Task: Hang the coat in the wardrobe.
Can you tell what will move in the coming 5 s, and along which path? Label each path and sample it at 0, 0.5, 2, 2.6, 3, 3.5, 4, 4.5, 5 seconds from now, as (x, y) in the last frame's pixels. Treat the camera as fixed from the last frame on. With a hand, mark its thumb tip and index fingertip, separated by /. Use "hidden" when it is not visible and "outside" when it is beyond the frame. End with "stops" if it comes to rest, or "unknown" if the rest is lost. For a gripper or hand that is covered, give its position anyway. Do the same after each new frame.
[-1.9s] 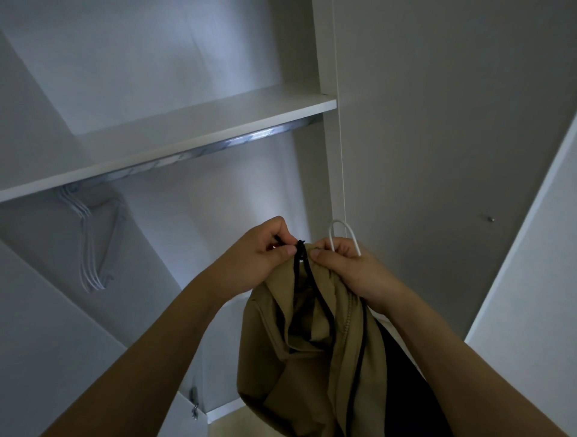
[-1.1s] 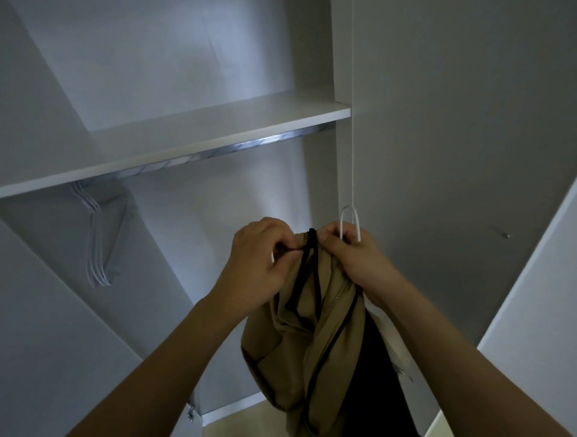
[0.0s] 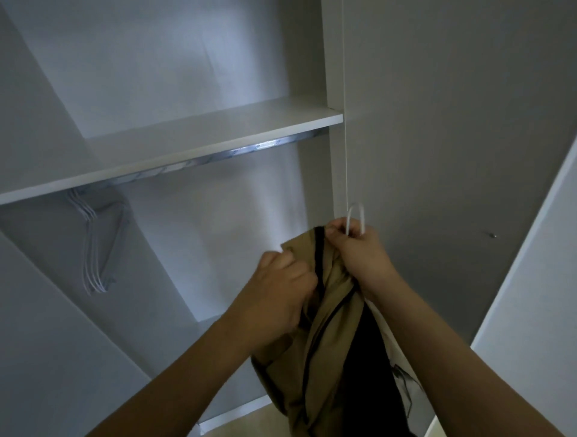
tan and black coat: (332, 342) (314, 331) (327, 326) (317, 307) (312, 303) (317, 315) (330, 307) (325, 276) (327, 293)
white wire hanger: (349, 225) (327, 211) (334, 238) (316, 220) (301, 193) (310, 201) (350, 200) (351, 162) (331, 182)
left hand: (292, 290)/(301, 297) (302, 246)/(305, 244) (284, 214)/(289, 224) (233, 196)/(238, 210) (215, 209)/(198, 175) (261, 264)/(262, 270) (271, 227)/(278, 231) (279, 171)/(286, 172) (303, 230)/(288, 248)
right hand: (329, 227)/(324, 232) (305, 215)/(299, 218) (316, 249)/(320, 268) (296, 227)/(307, 244) (285, 202)/(297, 222) (299, 212)/(310, 230) (333, 207)/(342, 225) (330, 166)/(328, 189) (318, 186)/(323, 207)

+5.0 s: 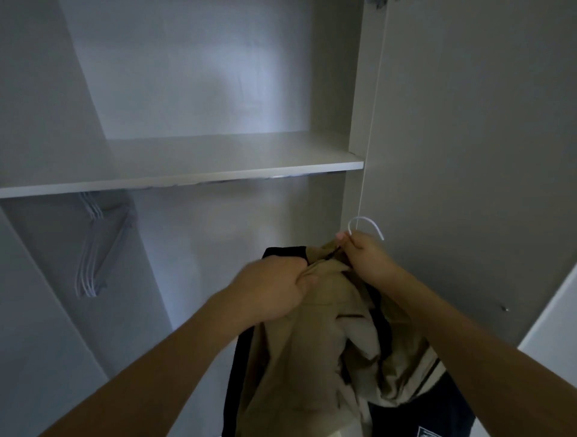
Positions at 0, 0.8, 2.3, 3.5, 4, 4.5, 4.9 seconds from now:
tan and black coat: (334, 342) (315, 353) (302, 313) (293, 313) (301, 308) (314, 321) (311, 323)
white wire hanger: (350, 229) (339, 244) (340, 214) (330, 192) (310, 188) (310, 180) (327, 151)
left hand: (319, 274)/(302, 290) (301, 257)/(299, 275) (228, 202)/(230, 214) (217, 259)/(210, 277) (253, 260)/(243, 285) (266, 249)/(266, 270) (278, 239)/(279, 260)
right hand: (336, 231)/(339, 253) (319, 262)/(329, 267) (317, 228)/(332, 237) (311, 214)/(318, 221) (294, 212)/(307, 215) (293, 198)/(306, 203) (295, 154)/(302, 180)

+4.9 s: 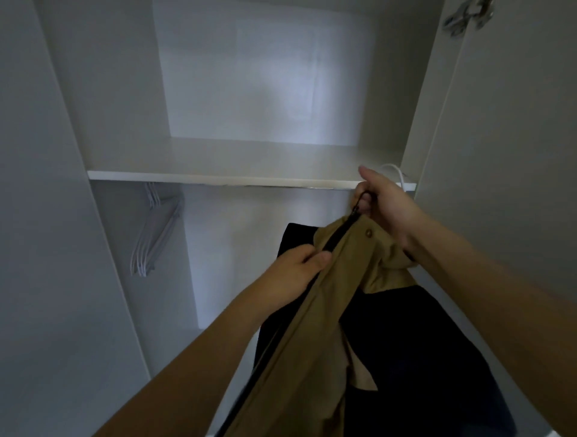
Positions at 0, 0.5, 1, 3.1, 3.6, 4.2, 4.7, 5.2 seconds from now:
tan and black coat: (356, 338) (360, 348) (309, 331) (214, 256) (210, 253) (209, 256) (209, 256) hidden
white wire hanger: (395, 171) (352, 231) (346, 242) hidden (210, 204) hidden hidden hidden
left hand: (331, 250)/(329, 270) (303, 245)/(306, 252) (262, 240)/(258, 256) (213, 238)/(214, 238) (209, 229)/(204, 229) (281, 235)/(278, 226) (402, 281)/(403, 269) unknown
right hand: (358, 170)/(362, 196) (344, 168)/(337, 198) (358, 186)/(355, 206) unknown

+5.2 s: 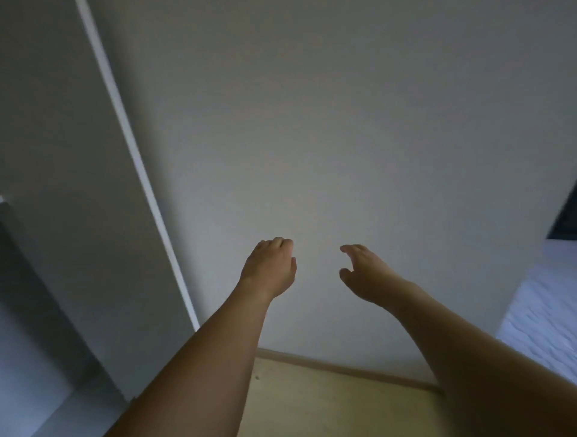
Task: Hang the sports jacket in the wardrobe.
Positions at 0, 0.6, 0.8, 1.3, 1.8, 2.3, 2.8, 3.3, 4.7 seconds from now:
left hand: (292, 253)/(288, 242) outside outside outside outside outside outside unknown
right hand: (344, 268)/(343, 245) outside outside outside unknown

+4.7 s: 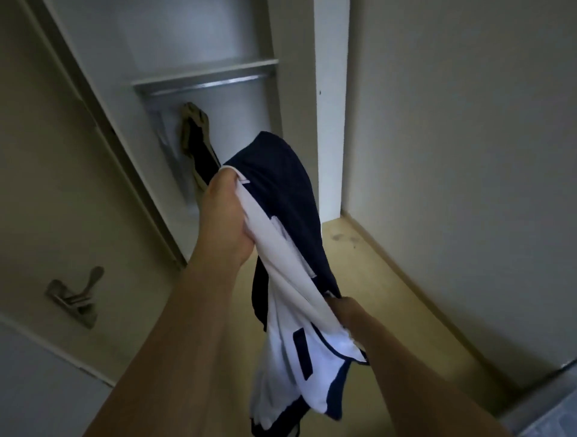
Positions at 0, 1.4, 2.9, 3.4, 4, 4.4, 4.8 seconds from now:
navy and white sports jacket: (288, 279) (225, 155) (227, 148) (247, 152) (270, 141) (266, 127) (270, 116)
white wire hanger: hidden hidden (177, 110) (213, 83) (234, 71) (243, 81) (255, 65)
left hand: (251, 181)/(264, 171) (193, 136)/(193, 137) (178, 116)/(180, 119) (201, 92)/(203, 98) (220, 83)/(222, 89) (227, 98)/(229, 98) (233, 105)/(236, 100)
right hand: (323, 300)/(326, 312) (221, 99)/(223, 105) (225, 108)/(225, 112) (238, 108)/(240, 113) (259, 92)/(258, 95) (249, 83)/(251, 85) (255, 62)/(262, 68)

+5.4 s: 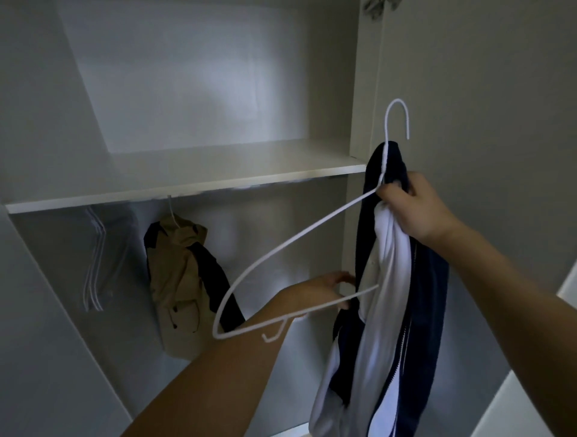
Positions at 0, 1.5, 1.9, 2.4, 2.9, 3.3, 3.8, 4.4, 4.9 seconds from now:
navy and white sports jacket: (389, 302) (307, 299) (304, 284) (307, 297) (297, 292) (306, 282) (322, 274) (343, 303) (324, 336)
white wire hanger: (375, 194) (324, 220) (344, 198) (307, 223) (320, 170) (312, 175) (386, 170) (395, 219) (393, 253)
left hand: (350, 310)/(356, 279) (225, 245)/(218, 247) (211, 232)/(205, 229) (271, 195)/(271, 189) (295, 160)/(298, 160) (297, 279)/(285, 269) (314, 318)/(309, 316) (272, 313)/(262, 297) (269, 271)/(279, 260)
right hand: (378, 186)/(398, 197) (325, 216)/(342, 229) (344, 198)/(361, 213) (306, 223)/(319, 226) (285, 221)/(316, 192) (305, 199)/(308, 181) (362, 198)/(364, 193) (374, 241)/(374, 241) (368, 269)/(403, 259)

